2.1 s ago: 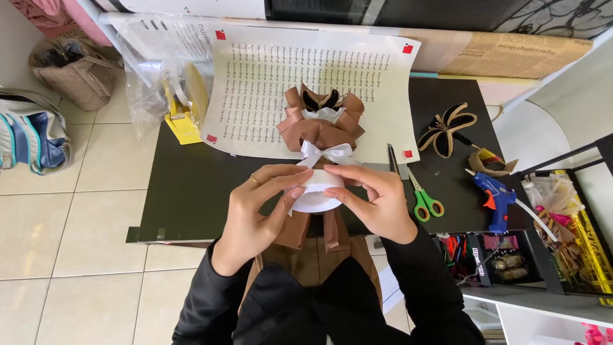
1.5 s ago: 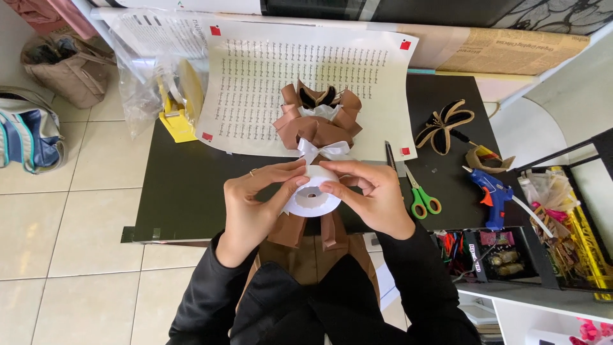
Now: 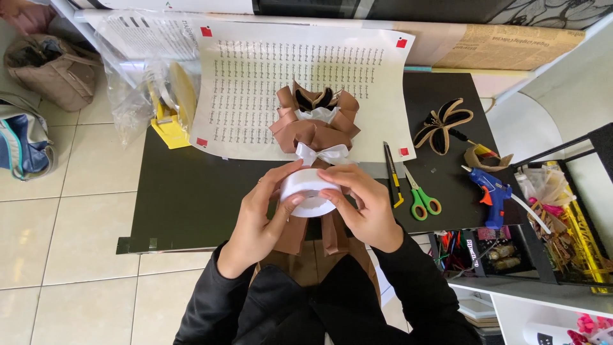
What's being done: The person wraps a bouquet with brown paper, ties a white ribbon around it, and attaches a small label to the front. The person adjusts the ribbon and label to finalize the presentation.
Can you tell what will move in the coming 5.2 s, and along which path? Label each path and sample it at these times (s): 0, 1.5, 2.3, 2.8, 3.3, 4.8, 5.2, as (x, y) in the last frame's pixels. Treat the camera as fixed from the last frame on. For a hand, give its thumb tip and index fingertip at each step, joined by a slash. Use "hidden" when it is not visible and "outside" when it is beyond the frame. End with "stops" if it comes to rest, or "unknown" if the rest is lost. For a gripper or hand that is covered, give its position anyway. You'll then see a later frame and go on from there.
white ribbon roll: (309, 193) (312, 214) (326, 208) (320, 195) (318, 199) (331, 197) (327, 204)
left hand: (300, 196)/(298, 161) (300, 221)/(299, 199) (306, 216)/(320, 204) (300, 197)/(304, 174) (311, 208)/(292, 166) (311, 200)/(314, 188) (308, 210)/(318, 197)
right hand: (326, 191)/(319, 173) (322, 214)/(315, 195) (322, 204)/(316, 189) (302, 213)/(309, 169) (300, 217)/(297, 185) (347, 197)/(342, 175) (342, 203)/(334, 181)

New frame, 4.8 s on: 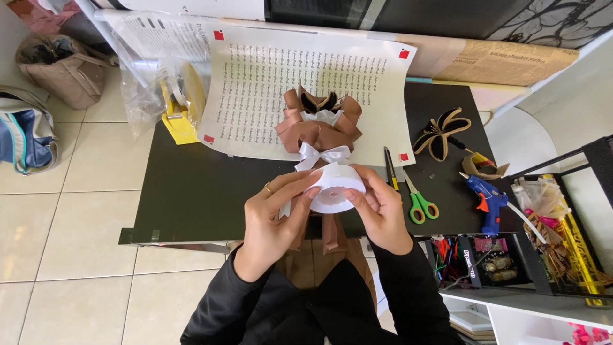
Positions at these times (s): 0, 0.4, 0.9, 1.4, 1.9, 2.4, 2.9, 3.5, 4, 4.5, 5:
white ribbon roll: (334, 189) (330, 196) (296, 204) (299, 205) (302, 204) (314, 201) (318, 213) (343, 198) (380, 174) (503, 88) (445, 108)
left hand: (316, 189)/(318, 178) (311, 200)/(322, 187) (264, 204)/(276, 195) (274, 205)/(278, 197) (276, 204)/(287, 196) (293, 203)/(306, 197) (301, 209)/(313, 199) (327, 203)/(335, 187) (329, 177)/(336, 154) (206, 186)/(216, 182) (201, 187)/(212, 182)
right hand: (349, 191)/(345, 169) (344, 197)/(337, 176) (300, 209)/(294, 187) (304, 210)/(298, 191) (306, 212)/(301, 191) (322, 209)/(321, 179) (320, 215)/(313, 197) (354, 205)/(362, 183) (404, 185)/(412, 164) (511, 87)/(522, 71) (453, 102)/(456, 100)

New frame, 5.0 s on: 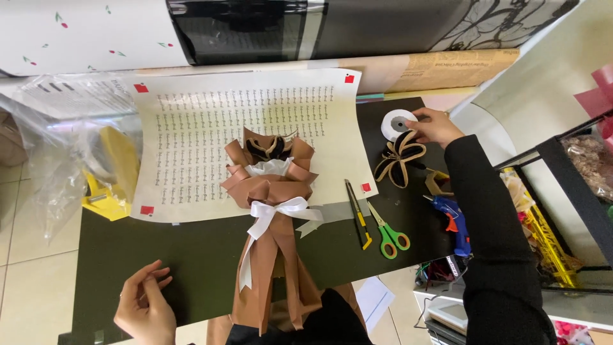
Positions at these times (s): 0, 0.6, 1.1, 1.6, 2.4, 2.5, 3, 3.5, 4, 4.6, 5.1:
brown paper-wrapped bouquet with white bow: (271, 199) (271, 199) (271, 199) (267, 202) (263, 214) (262, 216) (253, 233) (257, 247) (258, 237) (236, 228) (223, 226)
left hand: (145, 276)/(157, 265) (150, 277)/(155, 258) (248, 242)/(226, 226) (282, 249)/(259, 232) (284, 285)/(260, 235) (286, 273)/(268, 244) (279, 281)/(264, 262) (290, 292)/(269, 271) (285, 284)/(267, 253) (254, 276)/(253, 257) (242, 269)/(242, 250)
right hand: (405, 122)/(408, 117) (413, 222)/(397, 198) (308, 232)/(299, 229) (281, 242)/(284, 224) (287, 285)/(296, 222) (289, 289)/(296, 227) (330, 286)/(336, 279) (285, 268)/(272, 275) (282, 274)/(280, 276) (483, 243)/(484, 238) (457, 237)/(467, 237)

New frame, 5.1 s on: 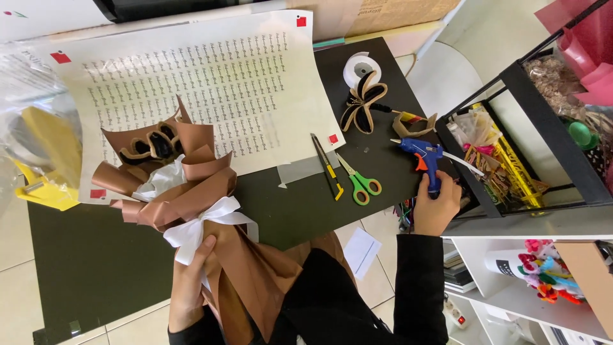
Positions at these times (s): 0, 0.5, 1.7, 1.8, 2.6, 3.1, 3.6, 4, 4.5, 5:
brown paper-wrapped bouquet with white bow: (182, 196) (189, 199) (214, 187) (217, 188) (219, 196) (221, 200) (221, 190) (218, 192) (234, 197) (258, 208)
left hand: (211, 237)/(210, 219) (219, 234)/(217, 221) (241, 237)/(231, 204) (242, 239)/(233, 210) (242, 245)/(228, 214) (244, 249)/(228, 218) (236, 247)/(225, 218) (248, 256)/(237, 223) (257, 256)/(245, 224) (258, 263)/(244, 225)
right hand: (427, 175)/(436, 173) (448, 184)/(463, 179) (245, 258)/(217, 210) (243, 265)/(227, 217) (223, 253)/(254, 263) (232, 261)/(248, 263) (261, 262)/(235, 236) (331, 259)/(311, 262) (287, 245)/(284, 209) (352, 243)/(361, 204)

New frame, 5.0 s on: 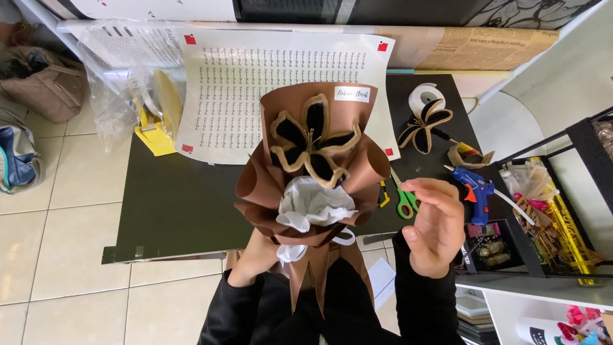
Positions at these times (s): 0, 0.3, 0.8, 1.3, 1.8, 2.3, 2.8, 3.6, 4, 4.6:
brown paper-wrapped bouquet with white bow: (314, 189) (312, 213) (307, 202) (298, 179) (288, 107) (277, 84) (287, 84) (294, 80) (297, 80) (301, 84)
left hand: (301, 238)/(296, 203) (305, 239)/(300, 206) (302, 240)/(298, 209) (304, 237)/(301, 209) (289, 172)/(284, 143) (289, 140)/(285, 117) (290, 148)/(280, 125) (287, 139)/(281, 112) (288, 144)/(282, 120) (286, 136)/(287, 120)
right hand: (405, 225)/(420, 193) (400, 211)/(399, 187) (361, 219)/(348, 202) (315, 269)/(321, 203) (299, 194)/(300, 148) (287, 146)/(288, 141) (294, 143)/(296, 129) (292, 147)/(293, 128) (294, 149)/(296, 126) outside

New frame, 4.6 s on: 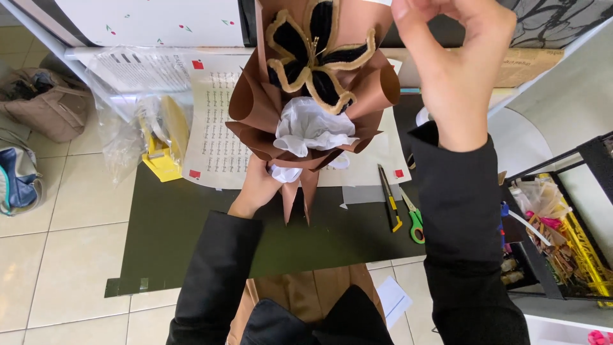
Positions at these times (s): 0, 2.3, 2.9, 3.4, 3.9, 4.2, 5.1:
brown paper-wrapped bouquet with white bow: (312, 110) (314, 129) (326, 134) (333, 141) stops
left hand: (297, 163)/(298, 146) (295, 178)/(292, 158) (293, 171)/(288, 155) (292, 164)/(284, 152) (289, 160)/(280, 151) (288, 156)/(278, 149) (283, 150)/(272, 150)
right hand: outside/(405, 7) (394, 9)/(401, 7) unknown

